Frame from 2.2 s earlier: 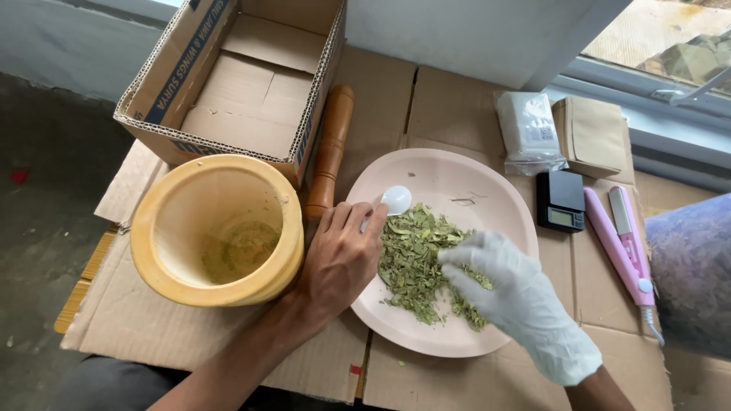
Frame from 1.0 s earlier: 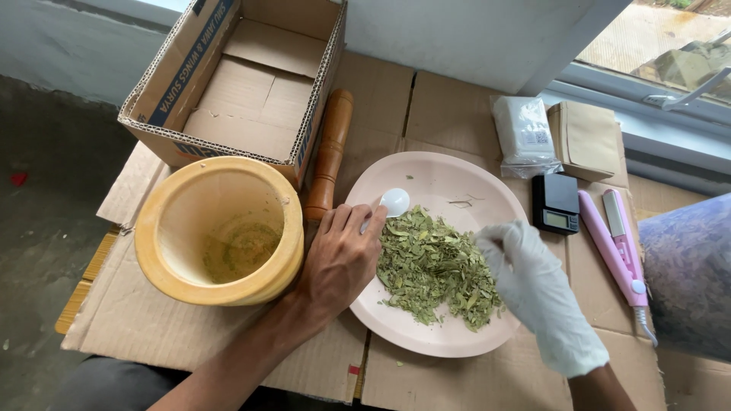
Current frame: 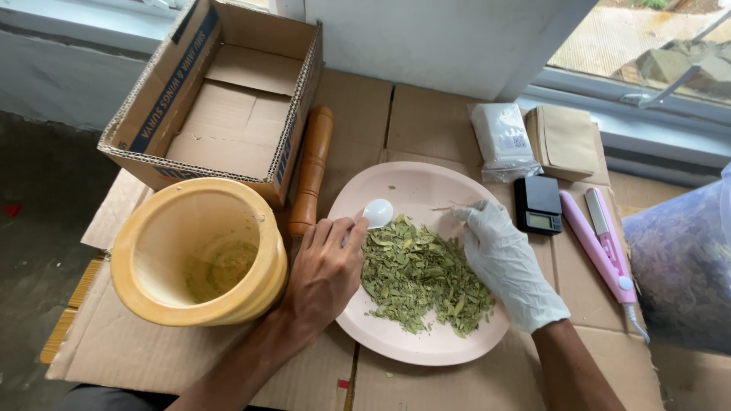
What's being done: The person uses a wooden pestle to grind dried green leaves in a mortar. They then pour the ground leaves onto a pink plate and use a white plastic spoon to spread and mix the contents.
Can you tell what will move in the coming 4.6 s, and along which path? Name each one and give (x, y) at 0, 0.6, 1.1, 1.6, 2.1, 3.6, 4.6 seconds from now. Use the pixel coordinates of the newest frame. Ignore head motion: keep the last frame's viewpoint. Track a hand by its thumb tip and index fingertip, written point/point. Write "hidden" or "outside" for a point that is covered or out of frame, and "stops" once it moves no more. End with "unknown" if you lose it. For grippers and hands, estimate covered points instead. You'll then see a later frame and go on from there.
right hand: (461, 227)/(450, 221) (450, 265)/(450, 263) (458, 267)/(451, 263) (455, 283)/(458, 274) (460, 281)/(469, 276) (465, 263)/(469, 258) (474, 265)/(473, 253)

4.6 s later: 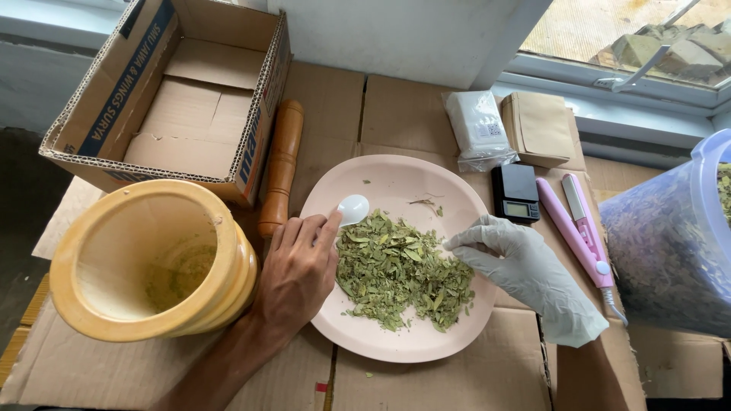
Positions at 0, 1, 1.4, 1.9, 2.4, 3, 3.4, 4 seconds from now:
pile of dried green leaves: (401, 272) (401, 272) (401, 272) (402, 269) (384, 268) stops
left hand: (329, 242)/(342, 216) (329, 241)/(342, 214) (330, 241)/(341, 215) (330, 241)/(340, 216) (326, 238)/(335, 207) (328, 238)/(335, 206) (363, 255)/(336, 206) (327, 242)/(335, 206)
right hand: (452, 257)/(451, 245) (452, 249)/(453, 243) (440, 270)/(440, 262) (441, 275)/(444, 268) (395, 287)/(388, 263) (390, 274)/(378, 241) (386, 276)/(367, 241) (393, 265)/(385, 248)

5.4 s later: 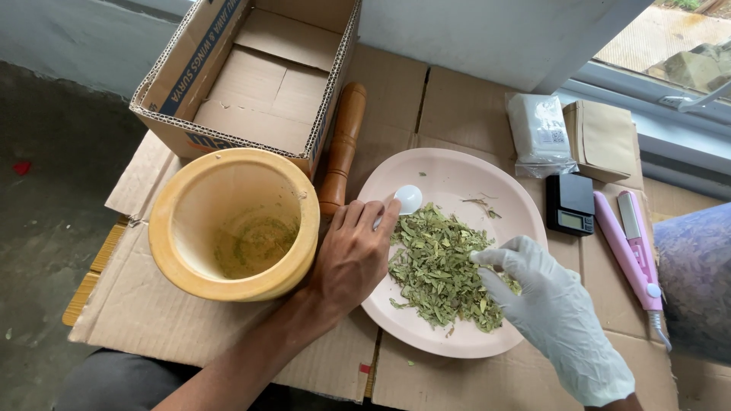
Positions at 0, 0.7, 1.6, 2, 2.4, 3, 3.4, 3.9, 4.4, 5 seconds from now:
right hand: (485, 278)/(478, 261) (461, 286)/(458, 263) (451, 271)/(454, 272) (469, 276)/(473, 288) (504, 227)/(505, 234) (509, 231)/(502, 225) (509, 227)/(507, 214) (510, 226)/(512, 215) (510, 232)/(500, 223) (487, 262)/(474, 251)

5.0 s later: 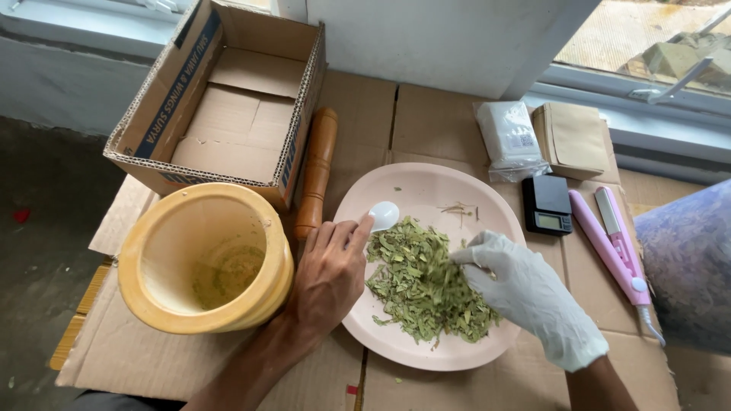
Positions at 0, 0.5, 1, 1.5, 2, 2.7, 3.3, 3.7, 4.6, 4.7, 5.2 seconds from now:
pile of dried green leaves: (429, 281) (423, 281) (414, 280) (419, 282) (418, 282) (422, 280) (423, 278) (417, 278) (407, 276) (408, 275) (416, 279)
right hand: (466, 270)/(454, 261) (458, 286)/(435, 273) (409, 287)/(418, 258) (432, 292)/(430, 275) (436, 286)/(432, 267) (444, 286)/(444, 265) (457, 298)/(464, 278) (446, 285)/(442, 265) (417, 287)/(405, 259) (418, 292)/(411, 275) (445, 284)/(435, 270)

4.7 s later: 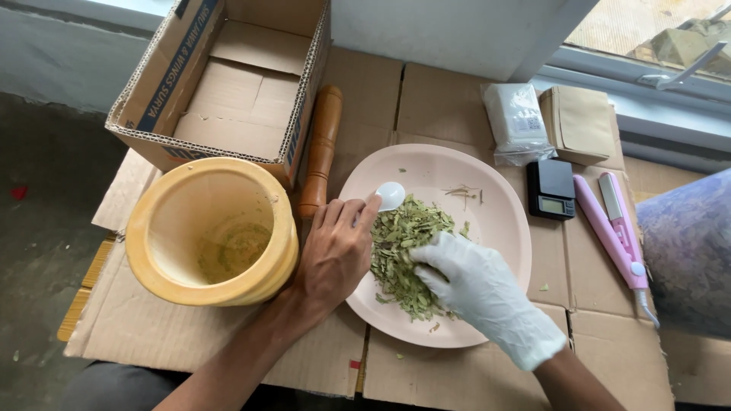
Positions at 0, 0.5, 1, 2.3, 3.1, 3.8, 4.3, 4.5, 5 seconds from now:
pile of dried green leaves: (411, 256) (419, 260) (412, 260) (426, 264) (424, 263) (419, 261) (414, 259) (413, 259) (428, 263)
right hand: (422, 273)/(415, 256) (448, 265)/(438, 251) (413, 255)/(418, 253) (437, 231)/(437, 219) (451, 267)/(449, 267) (452, 269)/(444, 261) (429, 277)/(429, 271) (429, 274)/(431, 270) (449, 263)/(447, 272)

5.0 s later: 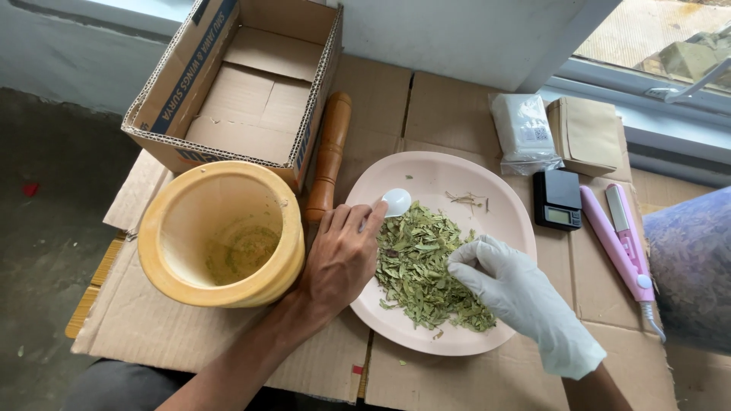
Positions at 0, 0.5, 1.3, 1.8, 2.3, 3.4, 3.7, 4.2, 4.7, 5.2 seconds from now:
right hand: (454, 269)/(452, 278) (450, 276)/(454, 269) (466, 239)/(457, 230) (474, 240)/(464, 215) (467, 228)/(454, 215) (443, 268)/(433, 247) (470, 284)/(451, 261) (474, 286)/(462, 272) (446, 249)/(438, 233) (447, 287)/(447, 257)

